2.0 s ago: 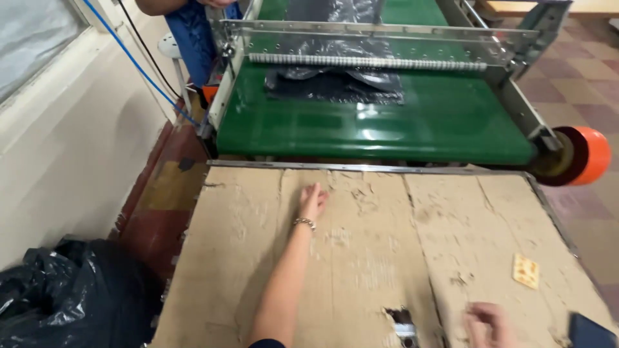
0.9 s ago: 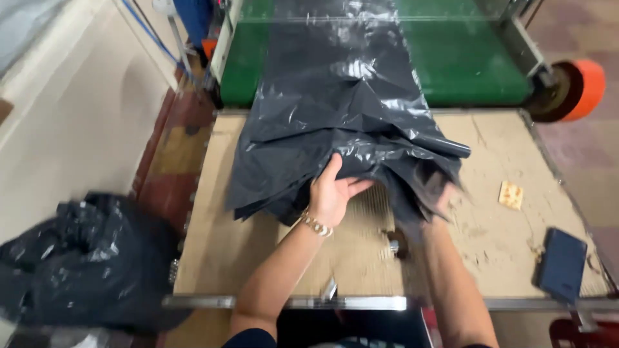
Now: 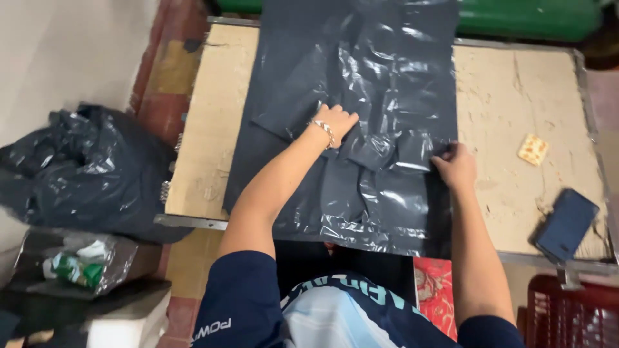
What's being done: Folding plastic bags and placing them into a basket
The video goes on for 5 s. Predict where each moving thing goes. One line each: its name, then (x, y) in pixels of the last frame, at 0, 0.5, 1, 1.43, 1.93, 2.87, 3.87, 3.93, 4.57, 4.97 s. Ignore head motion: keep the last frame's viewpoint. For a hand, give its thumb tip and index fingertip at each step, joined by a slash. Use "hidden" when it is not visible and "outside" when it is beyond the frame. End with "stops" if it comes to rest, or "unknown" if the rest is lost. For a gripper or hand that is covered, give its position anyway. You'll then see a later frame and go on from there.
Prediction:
black plastic bag stack: (350, 116) (357, 116) (358, 100) (355, 110) (355, 102) (341, 135) (352, 68) (350, 77) (350, 136) (340, 135)
left hand: (339, 134)/(357, 116) (328, 138)/(353, 118) (301, 152)/(302, 154) (273, 189)/(261, 189) (250, 157)/(246, 159) (176, 217)/(176, 199) (234, 136)/(230, 136) (233, 145)/(228, 145) (294, 142)/(286, 124) (357, 112)/(357, 88)
right hand: (434, 158)/(449, 145) (454, 170)/(471, 147) (443, 196)/(446, 194) (453, 183)/(454, 176) (433, 175)/(449, 178) unknown

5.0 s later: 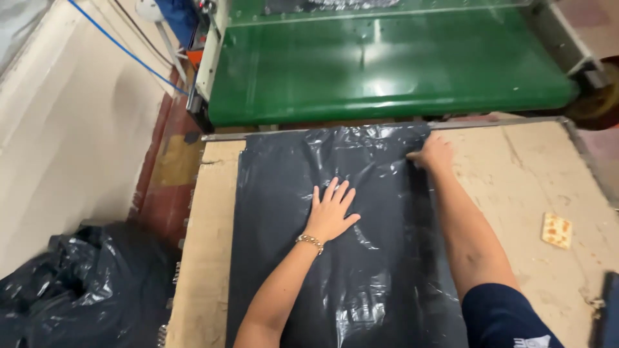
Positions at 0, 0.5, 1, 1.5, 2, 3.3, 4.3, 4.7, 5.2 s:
black plastic bag stack: (343, 237) (358, 244) (353, 271) (351, 281) (357, 271) (355, 292) (358, 285) (361, 284) (358, 299)
left hand: (358, 217)/(353, 191) (323, 213)/(320, 189) (269, 231)/(260, 227) (265, 222)/(257, 205) (269, 205)/(267, 189) (257, 344)/(259, 345) (363, 275)/(355, 244) (278, 300)/(253, 269) outside
right hand: (412, 158)/(432, 139) (433, 168)/(444, 150) (441, 212)/(441, 206) (422, 204)/(417, 196) (422, 197)/(423, 179) (482, 344)/(481, 332) (351, 263)/(362, 234) (409, 256)/(431, 229) unknown

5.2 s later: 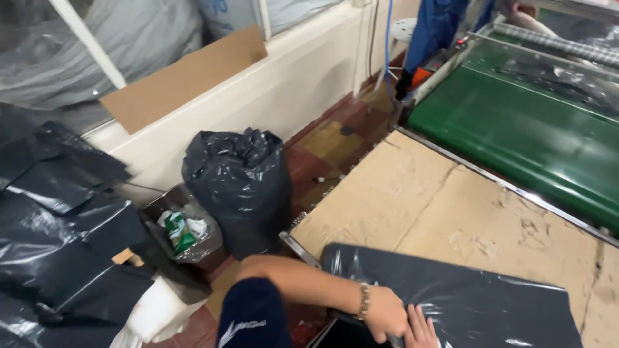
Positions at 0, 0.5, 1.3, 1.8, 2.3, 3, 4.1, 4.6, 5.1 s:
black plastic bag stack: (455, 304) (506, 340) (517, 341) outside outside outside hidden hidden outside
left hand: (389, 331)/(395, 326) (437, 289)/(430, 298) (444, 279)/(436, 278) (539, 347)/(542, 338) outside (492, 333)/(492, 329) (504, 344)/(507, 340) (507, 347)/(508, 345) outside

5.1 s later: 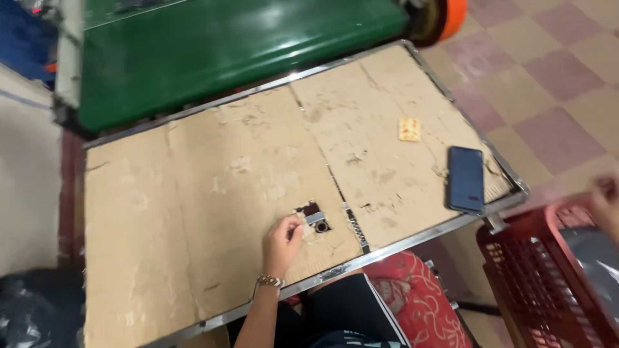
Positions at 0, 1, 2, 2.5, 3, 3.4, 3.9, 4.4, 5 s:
black plastic bag stack: outside outside (204, 75) (200, 170) (214, 249) (235, 155) (222, 166) (234, 194) (224, 209)
left hand: (301, 227)/(301, 224) (234, 139)/(233, 141) (186, 140)/(194, 147) (189, 283)/(190, 273) outside (126, 172)/(109, 158) (140, 271)/(138, 274) (153, 315)/(154, 313) (146, 333)/outside
right hand: (581, 174)/(575, 165) (414, 141)/(415, 135) unknown

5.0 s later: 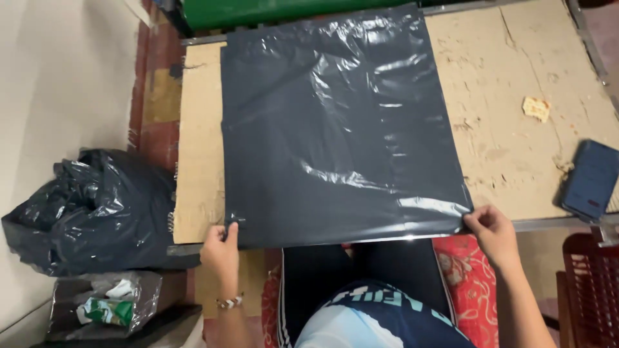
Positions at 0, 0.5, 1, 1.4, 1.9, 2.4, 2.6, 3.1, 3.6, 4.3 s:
black plastic bag stack: (339, 130) (334, 121) (330, 116) (329, 116) (340, 119) (334, 141) (333, 142) (335, 143) (327, 113) (327, 167)
left hand: (232, 225)/(226, 236) (315, 178)/(297, 148) (310, 94)/(300, 70) (310, 93)/(302, 71) (284, 96)/(277, 72) (232, 128)/(233, 104) (212, 125)/(208, 90) (277, 98)/(267, 77) (212, 72)/(211, 68) (226, 215)/(235, 221)
right hand: (469, 216)/(472, 218) (369, 172)/(379, 143) (371, 79)/(378, 59) (396, 49)/(421, 40) (422, 42)/(429, 34) (427, 84)/(423, 79) (442, 76)/(428, 75) (383, 83)/(387, 60) (452, 43)/(453, 36) (456, 188)/(454, 191)

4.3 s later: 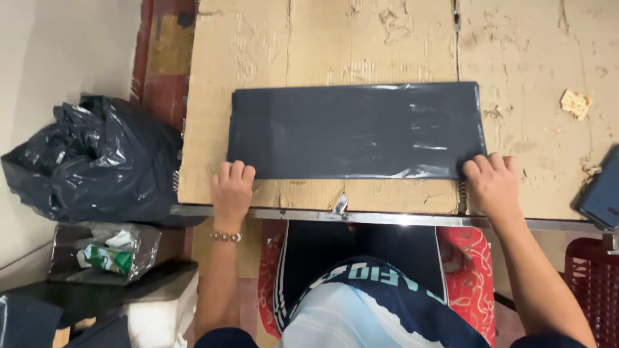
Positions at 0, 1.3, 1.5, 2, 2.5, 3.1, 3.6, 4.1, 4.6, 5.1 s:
black plastic bag stack: (356, 131) (359, 124) (362, 122) (367, 166) (394, 149) (424, 160) outside outside outside outside
left hand: (236, 172)/(245, 179) (282, 131)/(259, 103) (289, 172)/(287, 155) (334, 149)/(338, 162) (334, 135)/(325, 138) (403, 127)/(403, 119) (455, 140)/(459, 123) (418, 141)/(420, 135) (407, 145)/(406, 138) (410, 150)/(410, 141)
right hand: (478, 172)/(475, 175) (416, 107)/(446, 79) (351, 162)/(361, 130) (366, 203)/(359, 200) (408, 191)/(405, 187) (444, 177)/(475, 153) outside unknown

